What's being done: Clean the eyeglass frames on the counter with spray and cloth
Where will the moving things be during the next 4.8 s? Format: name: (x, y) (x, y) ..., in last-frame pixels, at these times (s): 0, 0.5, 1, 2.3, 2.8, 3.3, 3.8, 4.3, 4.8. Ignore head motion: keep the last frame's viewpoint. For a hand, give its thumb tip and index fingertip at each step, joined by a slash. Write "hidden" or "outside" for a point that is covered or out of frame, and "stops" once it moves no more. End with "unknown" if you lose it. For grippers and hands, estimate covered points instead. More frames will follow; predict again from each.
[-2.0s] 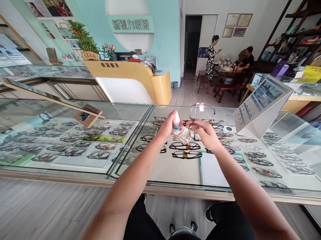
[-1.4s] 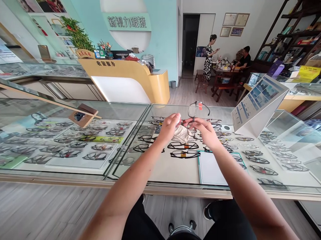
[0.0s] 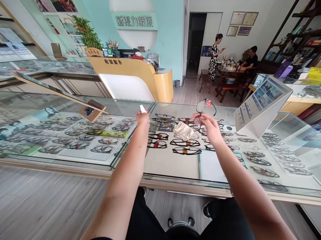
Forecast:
dark-framed eyeglasses with red tag: (201, 113) (201, 112) (202, 112) (196, 115) (192, 120) (190, 120) (189, 121) stops
beige cleaning cloth: (185, 131) (185, 131) (185, 131) (183, 120) (185, 113) (188, 113) (188, 115) (185, 115) (184, 116)
left hand: (150, 113)/(146, 109) (151, 114)/(147, 112) (148, 110)/(140, 104) (184, 114)/(179, 115) (183, 110)/(178, 113) (186, 112)/(183, 116) (189, 116)/(189, 115) (191, 121)/(189, 118) (190, 116)/(188, 117)
right hand: (199, 116)/(194, 120) (199, 117)/(196, 122) (200, 116)/(194, 119) (194, 120)/(191, 126) (190, 122)/(186, 129) (188, 123)/(185, 130) (188, 124)/(184, 132) stops

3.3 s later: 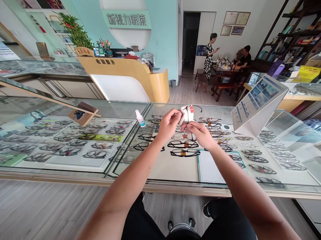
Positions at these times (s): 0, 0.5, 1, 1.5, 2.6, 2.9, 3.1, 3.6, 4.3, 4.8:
left hand: (184, 112)/(181, 117) (186, 118)/(187, 116) (189, 122)/(186, 119) (188, 117)/(186, 117) (188, 124)/(186, 113) (189, 125)/(185, 114) (188, 121)/(183, 117) (182, 116)/(182, 119) (184, 119)/(185, 116) (189, 123)/(185, 114)

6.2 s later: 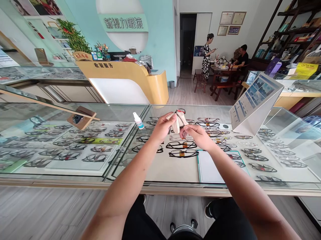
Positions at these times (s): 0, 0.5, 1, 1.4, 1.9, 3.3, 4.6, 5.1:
dark-framed eyeglasses with red tag: (183, 124) (186, 123) (184, 124) (186, 123) (184, 124) (190, 118) (187, 119) (188, 119)
beige cleaning cloth: (179, 121) (180, 118) (180, 121) (181, 119) (180, 121) (186, 130) (184, 133) (185, 130)
left hand: (178, 114)/(179, 120) (186, 126)/(185, 115) (180, 116)/(181, 121) (185, 126)/(186, 116) (181, 116)/(182, 121) (185, 122)/(189, 126) (191, 130)/(192, 129) (193, 137)/(193, 129)
right hand: (182, 126)/(181, 137) (186, 123)/(185, 136) (183, 126)/(182, 138) (187, 123)/(187, 136) (183, 125)/(182, 138) (192, 119)/(180, 124) (188, 122)/(183, 133) (188, 120)/(182, 129)

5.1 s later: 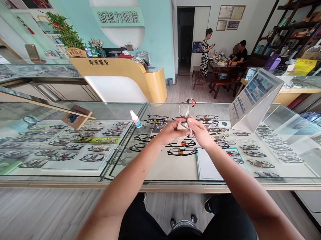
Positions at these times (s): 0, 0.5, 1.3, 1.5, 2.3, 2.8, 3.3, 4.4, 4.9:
dark-framed eyeglasses with red tag: (186, 117) (189, 115) (188, 117) (187, 117) (189, 115) (188, 114) (187, 114) (196, 111) (184, 118)
beige cleaning cloth: (183, 128) (186, 127) (183, 130) (183, 131) (186, 127) (183, 125) (180, 125) (166, 117) (171, 123)
left hand: (192, 135)/(191, 127) (193, 132)/(194, 127) (185, 121)/(190, 123) (189, 125)/(192, 127) (194, 133)/(193, 129) (191, 127)/(191, 121) (186, 120)/(184, 126) (176, 116)/(171, 121) (187, 124)/(178, 106)
right hand: (186, 118)/(181, 128) (190, 115)/(179, 118) (187, 118)/(179, 124) (187, 119)/(178, 124) (189, 115)/(178, 121) (189, 116)/(179, 119) (185, 120)/(178, 119) (197, 110)/(190, 117) (190, 119)/(190, 129)

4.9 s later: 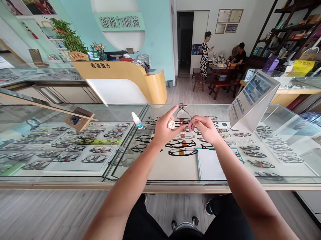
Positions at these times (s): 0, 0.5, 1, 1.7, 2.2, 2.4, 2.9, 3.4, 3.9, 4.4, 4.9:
dark-framed eyeglasses with red tag: (184, 119) (182, 118) (178, 111) (180, 111) (183, 110) stops
beige cleaning cloth: (172, 124) (169, 124) (160, 121) (163, 120) stops
left hand: (187, 124)/(178, 107) (185, 124)/(173, 108) (174, 116)/(156, 104) (177, 116)/(161, 102) (176, 117)/(163, 102) (176, 116)/(164, 102) (176, 117)/(164, 104) (177, 117)/(164, 104) stops
right hand: (190, 119)/(190, 130) (192, 120)/(190, 121) (191, 119)/(197, 108) (193, 118)/(199, 108) (193, 117)/(203, 105) stops

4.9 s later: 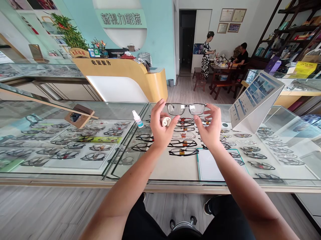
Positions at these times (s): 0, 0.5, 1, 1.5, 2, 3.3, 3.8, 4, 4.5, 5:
right hand: (195, 116)/(204, 105) (195, 116)/(204, 105) (195, 116)/(205, 105) (195, 116)/(202, 106) (195, 116)/(203, 106) (196, 116)/(202, 106) (197, 116)/(203, 105) (196, 117)/(204, 103) (196, 118)/(201, 106) (203, 112)/(201, 112)

